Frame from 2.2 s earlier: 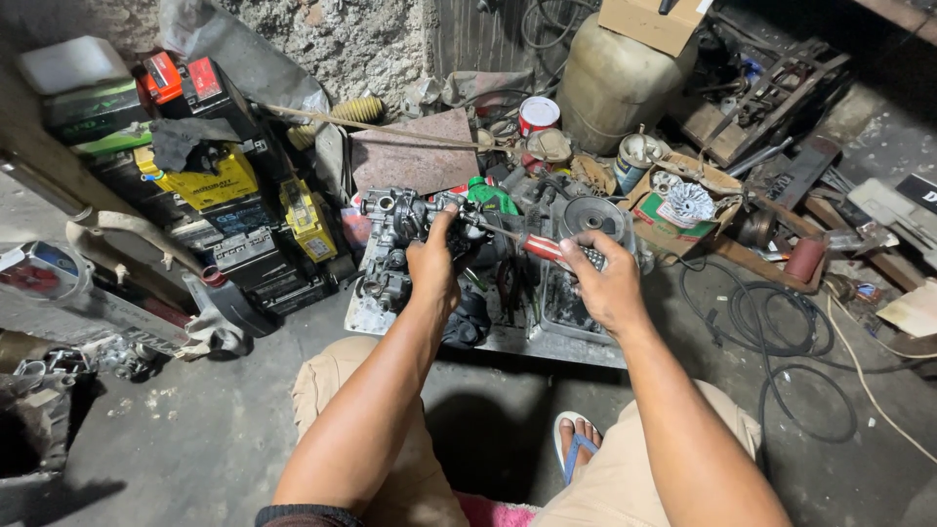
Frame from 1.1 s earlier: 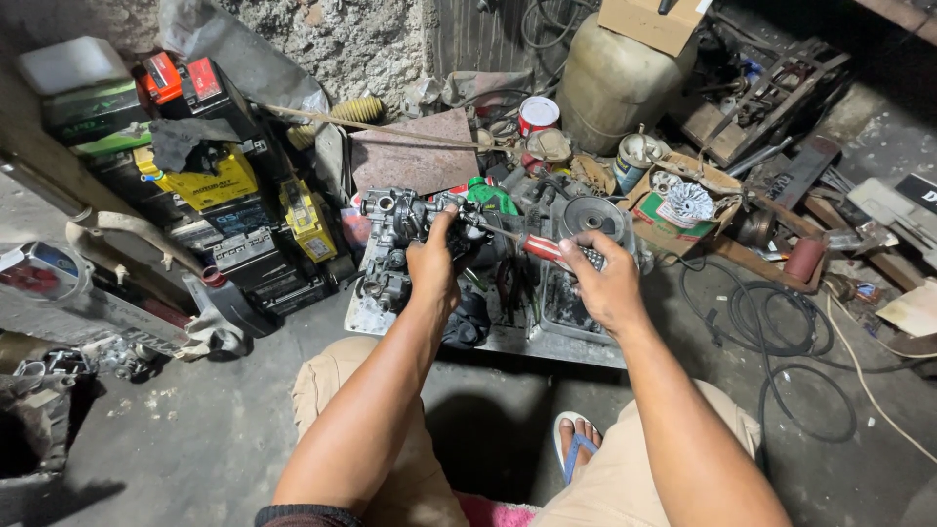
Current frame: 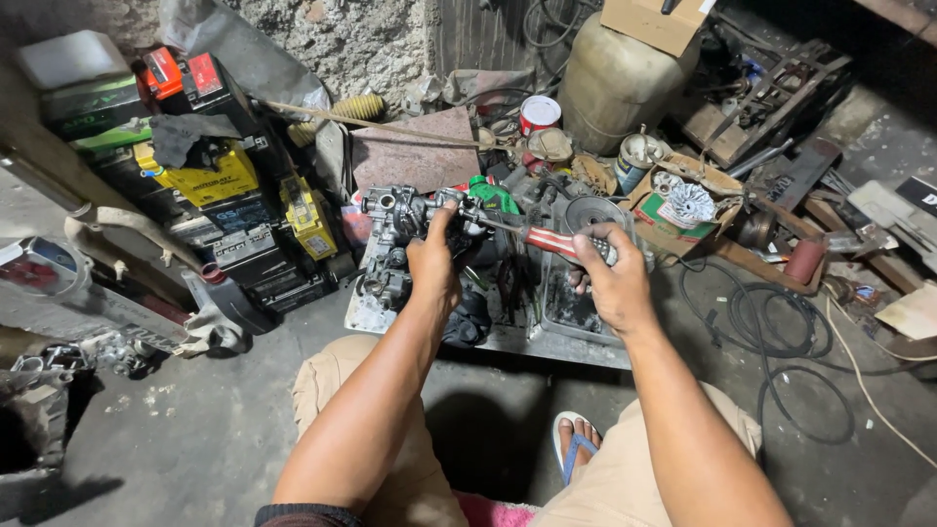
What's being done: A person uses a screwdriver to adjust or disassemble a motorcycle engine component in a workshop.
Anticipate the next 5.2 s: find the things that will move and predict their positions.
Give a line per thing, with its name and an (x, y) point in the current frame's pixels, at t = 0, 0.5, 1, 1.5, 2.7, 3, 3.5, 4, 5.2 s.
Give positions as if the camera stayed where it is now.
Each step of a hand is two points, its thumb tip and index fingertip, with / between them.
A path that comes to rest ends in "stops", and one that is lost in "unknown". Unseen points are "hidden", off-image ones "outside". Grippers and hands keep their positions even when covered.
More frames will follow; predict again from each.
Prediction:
left hand: (453, 197)/(438, 225) (454, 198)/(439, 227) (455, 200)/(439, 229) (457, 199)/(438, 227) (458, 199)/(436, 228) (456, 197)/(434, 230) (455, 200)/(434, 225) (401, 181)/(431, 193) (377, 184)/(412, 193)
right hand: (579, 239)/(579, 236) (576, 242)/(588, 220) (595, 227)/(580, 234) (582, 235)/(582, 230) (581, 235)/(581, 229) (573, 236)/(585, 221) (574, 237)/(581, 230) (570, 241)/(594, 221) (592, 230)/(581, 232)

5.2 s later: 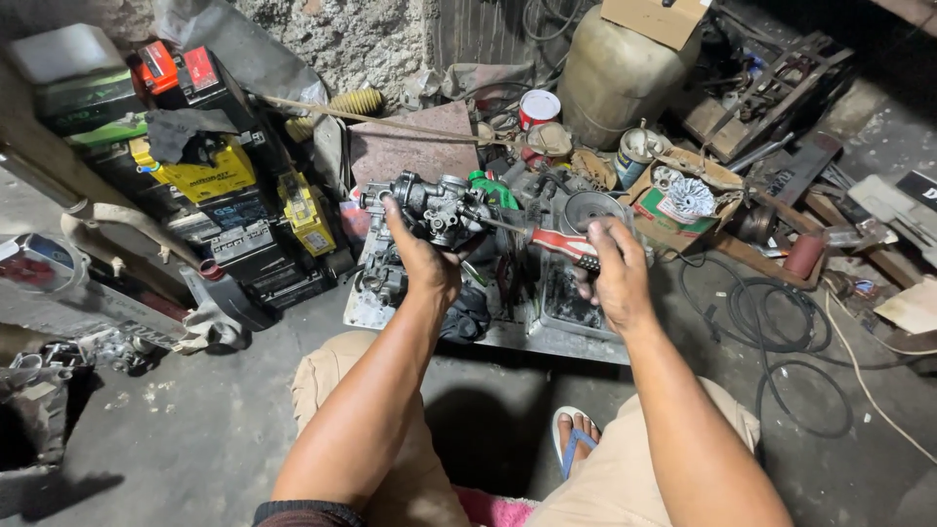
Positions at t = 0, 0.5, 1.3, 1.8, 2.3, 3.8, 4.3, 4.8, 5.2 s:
left hand: (378, 175)/(413, 186) (427, 183)/(437, 193) (417, 186)/(427, 220) (389, 182)/(406, 191) (398, 186)/(413, 202) (395, 171)/(410, 187) (380, 181)/(414, 182) (387, 172)/(417, 179) (392, 174)/(419, 184)
right hand: (594, 224)/(583, 226) (583, 230)/(585, 225) (581, 225)/(570, 240) (573, 231)/(565, 244) (562, 243)/(565, 242) (560, 247)/(560, 242) (578, 238)/(574, 238) (582, 229)/(573, 240) (575, 236)/(571, 238)

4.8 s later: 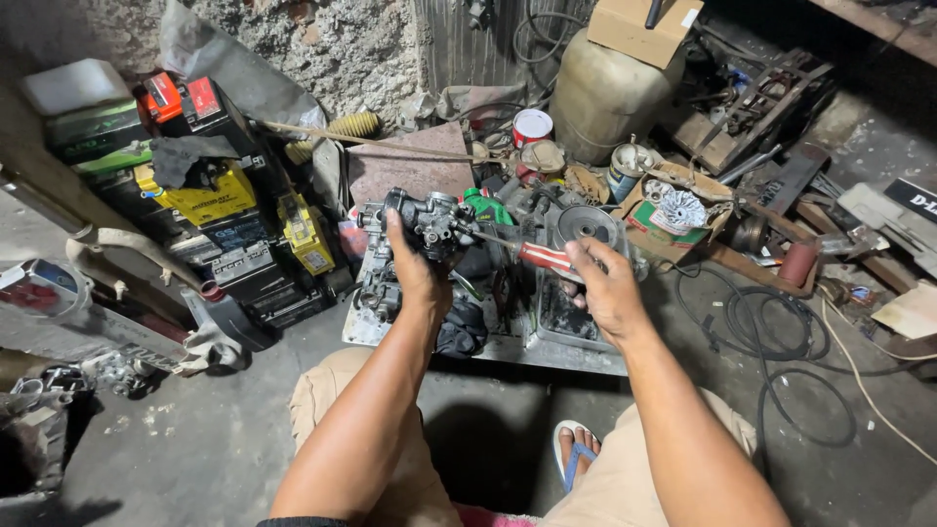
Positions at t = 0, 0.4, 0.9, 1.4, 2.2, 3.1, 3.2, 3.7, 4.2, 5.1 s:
left hand: (382, 195)/(412, 200) (387, 197)/(413, 205) (371, 205)/(410, 206) (377, 203)/(410, 205) (406, 204)/(422, 208) (386, 203)/(417, 202) (395, 202)/(419, 204) (393, 200)/(416, 207) (398, 203)/(409, 212) (385, 197)/(416, 201)
right hand: (573, 244)/(564, 255) (566, 251)/(563, 253) (579, 245)/(563, 254) (566, 254)/(566, 249) (576, 245)/(566, 248) (577, 245)/(567, 251) (574, 246)/(565, 254) (563, 251)/(556, 252) (559, 266)/(557, 260) (572, 248)/(559, 251)

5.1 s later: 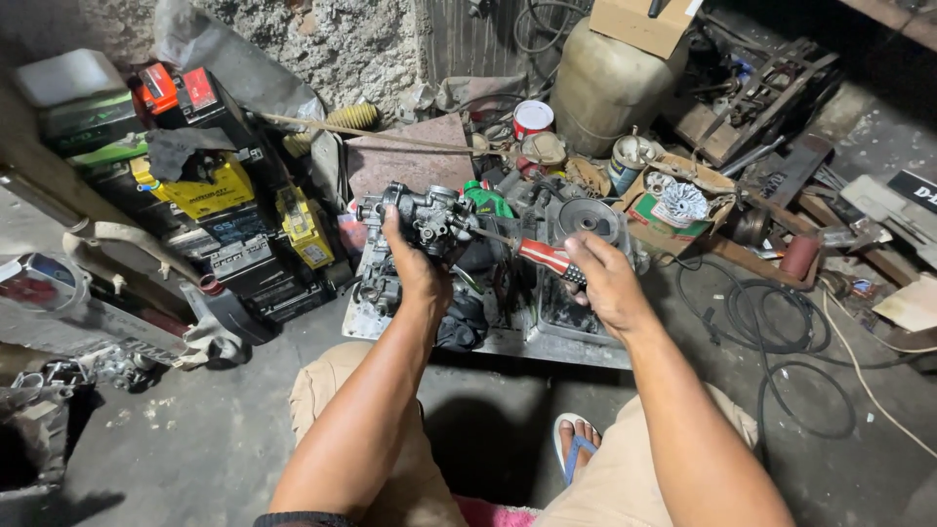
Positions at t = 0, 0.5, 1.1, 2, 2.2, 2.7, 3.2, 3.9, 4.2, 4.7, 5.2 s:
left hand: (383, 189)/(415, 193) (396, 192)/(419, 199) (373, 196)/(408, 200) (390, 190)/(422, 201) (391, 186)/(421, 197) (388, 190)/(417, 198) (368, 200)/(403, 201) (411, 196)/(425, 205) (413, 199)/(425, 204) (408, 196)/(426, 201) (364, 200)/(401, 199)

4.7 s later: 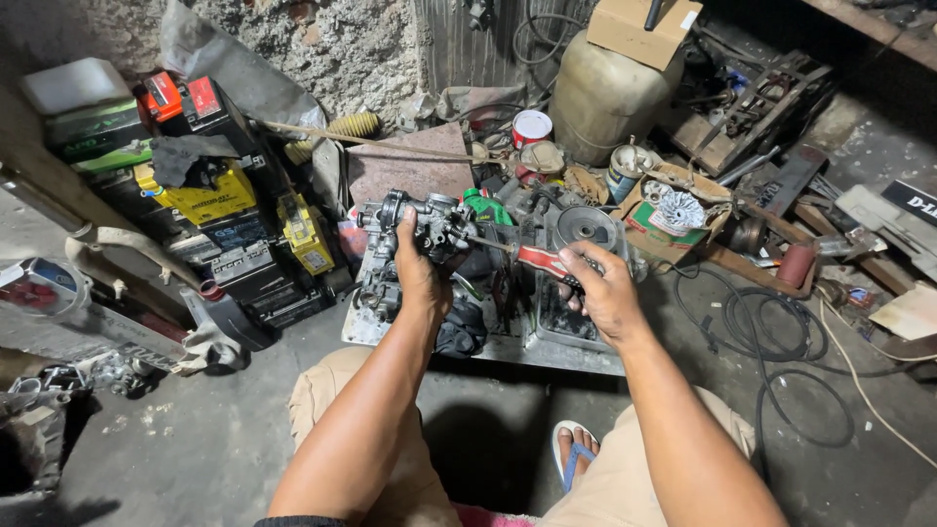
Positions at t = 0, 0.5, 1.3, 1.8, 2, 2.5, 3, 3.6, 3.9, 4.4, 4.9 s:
left hand: (409, 203)/(426, 208) (366, 207)/(402, 206) (415, 197)/(420, 213) (381, 203)/(410, 205) (374, 206)/(405, 208) (397, 202)/(417, 209) (377, 198)/(408, 202) (391, 200)/(419, 206) (375, 199)/(404, 203) (431, 203)/(424, 223) (438, 207)/(421, 227)

